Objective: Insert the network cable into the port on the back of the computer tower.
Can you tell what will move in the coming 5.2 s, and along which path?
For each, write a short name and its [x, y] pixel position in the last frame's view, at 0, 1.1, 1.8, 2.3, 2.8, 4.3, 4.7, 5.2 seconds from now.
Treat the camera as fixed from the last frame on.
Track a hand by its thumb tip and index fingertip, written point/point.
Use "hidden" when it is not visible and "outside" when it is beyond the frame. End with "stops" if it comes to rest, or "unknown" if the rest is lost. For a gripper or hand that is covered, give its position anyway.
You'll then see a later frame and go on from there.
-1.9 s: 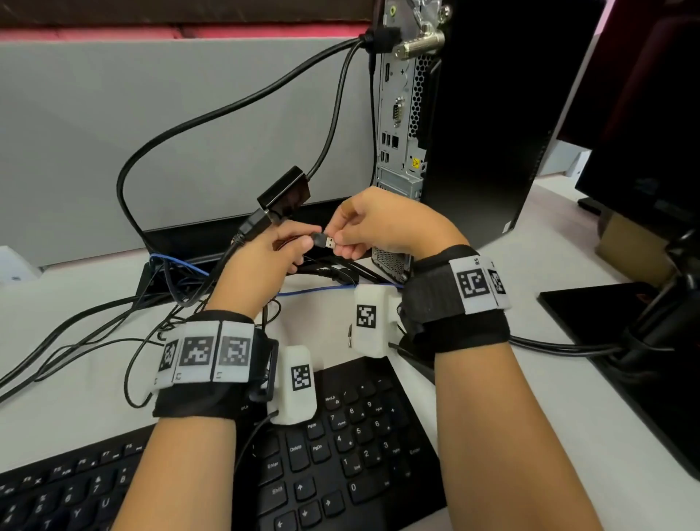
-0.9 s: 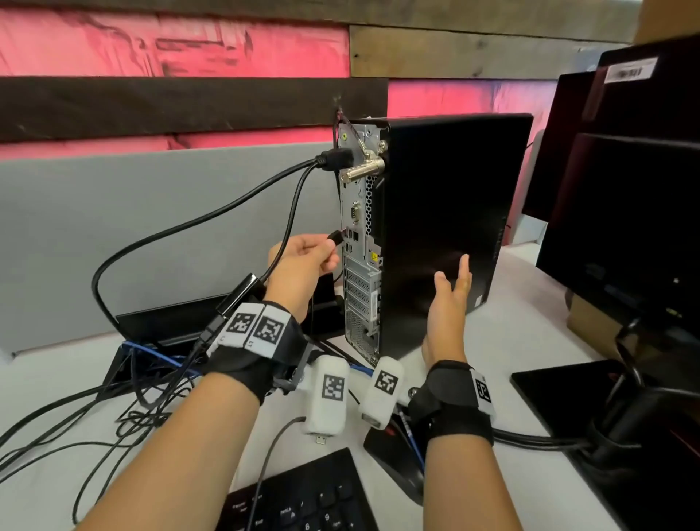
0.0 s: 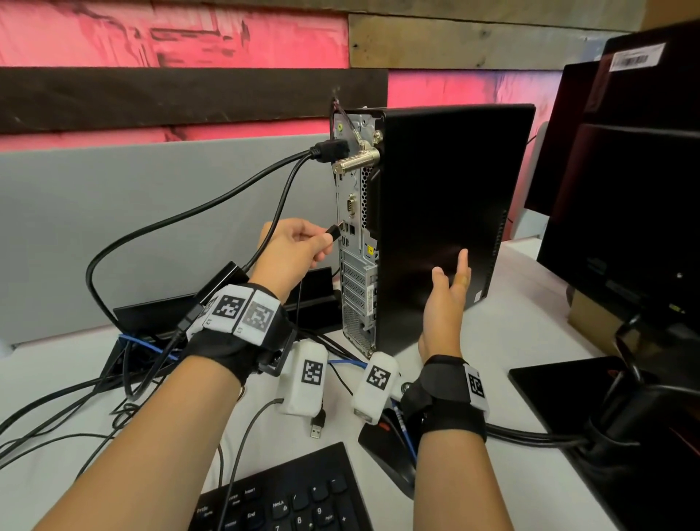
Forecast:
black USB cable: [317, 424] [317, 424] [320, 406] [364, 281] [339, 240] [336, 230] [337, 232] [342, 229]
left hand: [326, 235]/[331, 235] [335, 235]/[330, 207] [335, 357]/[338, 359] [318, 268]/[325, 253] [330, 226]/[327, 225] [326, 221]/[317, 224] [323, 222]/[316, 223] [329, 220]/[328, 220]
right hand: [438, 270]/[466, 250] [436, 273]/[464, 250] [440, 276]/[467, 271] stops

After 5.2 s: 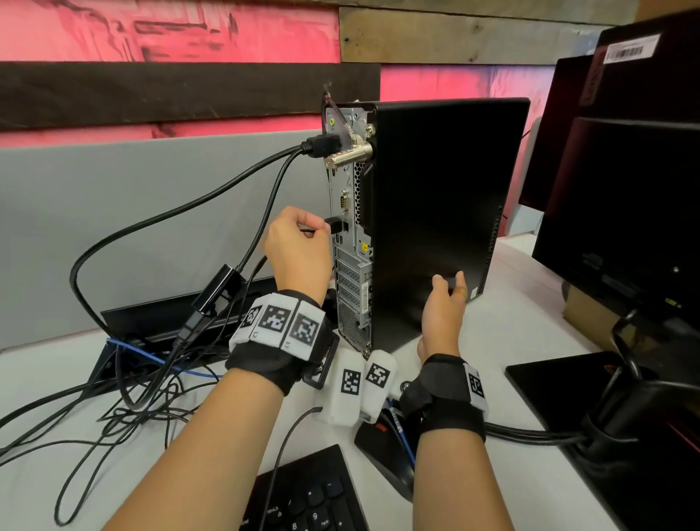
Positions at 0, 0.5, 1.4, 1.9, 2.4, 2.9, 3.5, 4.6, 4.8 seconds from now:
blue network cable: [320, 370] [320, 370] [304, 299] [314, 284] [325, 291] [306, 273] [243, 301] [254, 273] [254, 272]
left hand: [321, 218]/[320, 218] [293, 242]/[299, 245] [294, 286]/[300, 292] [301, 275]/[316, 270] [322, 277]/[327, 281] [325, 265]/[327, 266] [321, 224]/[316, 232] [330, 220]/[321, 228] [330, 219]/[323, 226]
right hand: [437, 280]/[460, 271] [436, 284]/[458, 275] [424, 283]/[406, 300] [367, 324]/[345, 323] [351, 294]/[336, 280] [350, 258]/[338, 248] [434, 267]/[457, 247] [433, 285]/[458, 264] [433, 285]/[456, 265]

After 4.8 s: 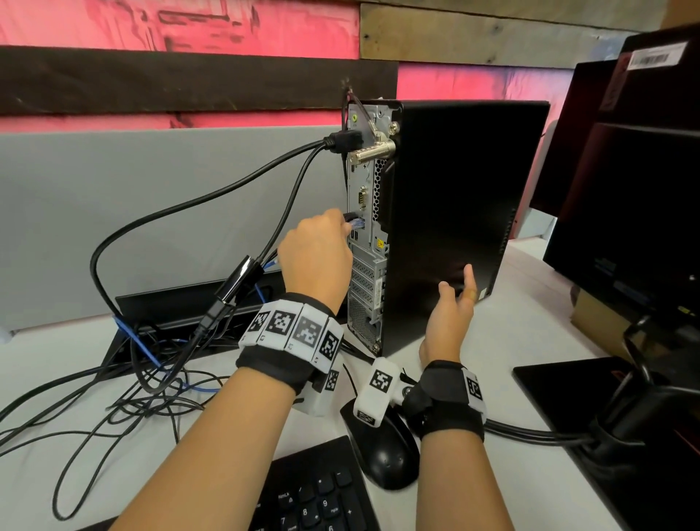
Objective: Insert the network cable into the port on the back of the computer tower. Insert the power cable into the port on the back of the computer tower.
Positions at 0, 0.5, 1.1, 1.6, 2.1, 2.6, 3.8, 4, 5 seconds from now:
black power cable: hidden hidden [310, 351] [338, 306] [355, 322] [359, 329] [359, 328] [359, 329] [352, 326]
left hand: [348, 214]/[339, 221] [355, 278]/[369, 277] [299, 357]/[307, 341] [326, 309]/[337, 313] [339, 322]/[343, 316] [345, 326]/[350, 323] [338, 331]/[341, 356] [339, 330]/[339, 357] [335, 325]/[343, 350]
right hand: [443, 285]/[467, 265] [447, 291]/[469, 272] [450, 298]/[471, 281] [449, 296]/[468, 278] [449, 296]/[468, 278] [448, 298]/[468, 280] [481, 279]/[475, 273] [478, 279]/[475, 277] [483, 287]/[481, 280]

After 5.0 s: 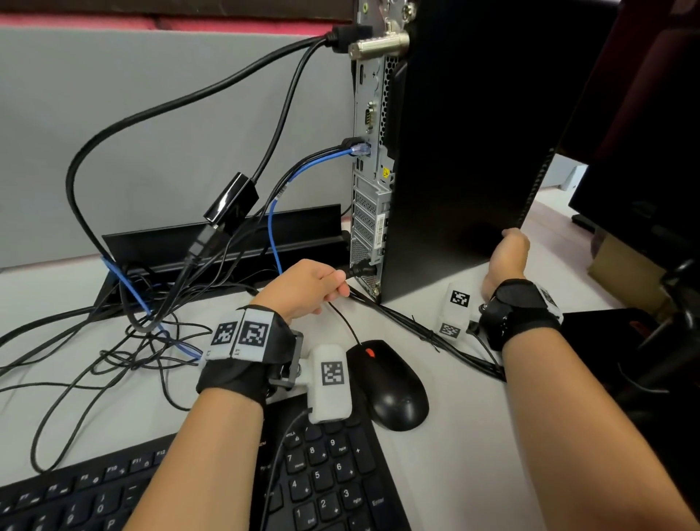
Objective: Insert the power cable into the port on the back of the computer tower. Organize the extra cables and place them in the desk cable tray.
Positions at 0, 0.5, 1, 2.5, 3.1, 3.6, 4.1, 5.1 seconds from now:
black power cable: [361, 268] [360, 269] [361, 269] hidden hidden hidden [375, 222] [375, 222]
black computer tower: [465, 137] [465, 137] [465, 137] [477, 140] [481, 131] [476, 126] [486, 127] [452, 127]
bundle of black cables: [137, 345] [137, 345] [137, 345] [137, 345] [137, 345] [137, 345] [137, 345] [232, 245]
left hand: [342, 268]/[350, 294] [334, 278]/[325, 303] [335, 278]/[327, 303] [421, 241]/[381, 219] [417, 233]/[387, 198] [401, 231]/[381, 198] [294, 161]/[320, 140] [173, 263]/[176, 245]
right hand: [499, 234]/[496, 228] [499, 231]/[499, 226] [492, 241]/[501, 230] [502, 236]/[530, 228] [475, 226]/[506, 229] [417, 225]/[444, 234] [411, 231]/[407, 244] [282, 251]/[302, 243]

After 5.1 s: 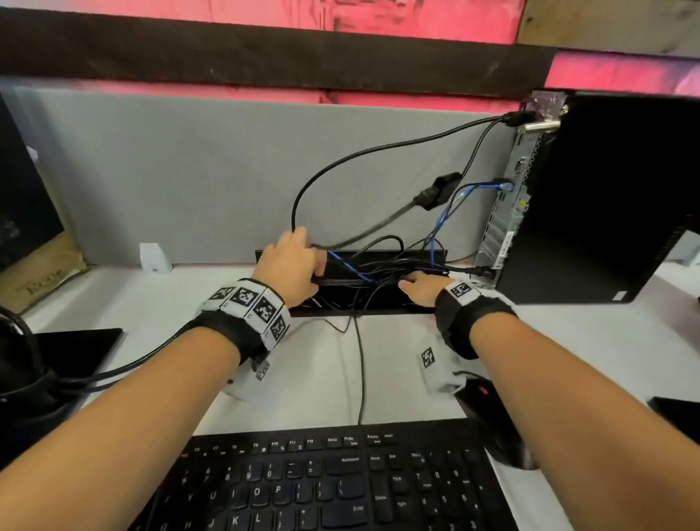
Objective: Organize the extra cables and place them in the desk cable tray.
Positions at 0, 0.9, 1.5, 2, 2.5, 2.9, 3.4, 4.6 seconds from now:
bundle of black cables: [355, 274] [357, 293] [351, 291] [349, 296] [357, 296] [331, 290] [339, 287] [329, 295]
left hand: [316, 283]/[320, 268] [340, 313]/[338, 297] [328, 293]/[341, 269] [327, 307]/[335, 306] [336, 306]/[324, 307] [303, 306]/[301, 284] [315, 279]/[322, 287] [318, 302]/[301, 300]
right hand: [397, 286]/[410, 280] [372, 329]/[348, 306] [360, 305]/[367, 306] [371, 313]/[345, 298] [358, 337]/[346, 311] [344, 315]/[338, 314] [339, 305]/[347, 301] [321, 292]/[323, 303]

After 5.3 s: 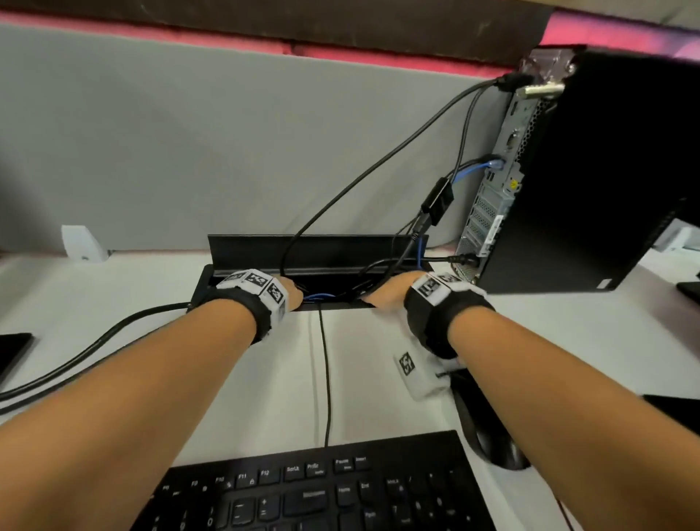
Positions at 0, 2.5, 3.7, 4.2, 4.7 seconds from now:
bundle of black cables: [334, 291] [301, 286] [295, 283] [313, 279] [310, 281]
left hand: [292, 299]/[283, 299] [283, 292]/[276, 289] [278, 291]/[275, 295] [293, 294]/[285, 292] [293, 282]/[295, 280]
right hand: [343, 291]/[360, 284] [297, 306]/[307, 299] [261, 317]/[293, 304] [288, 318]/[293, 303] [300, 290]/[305, 289]

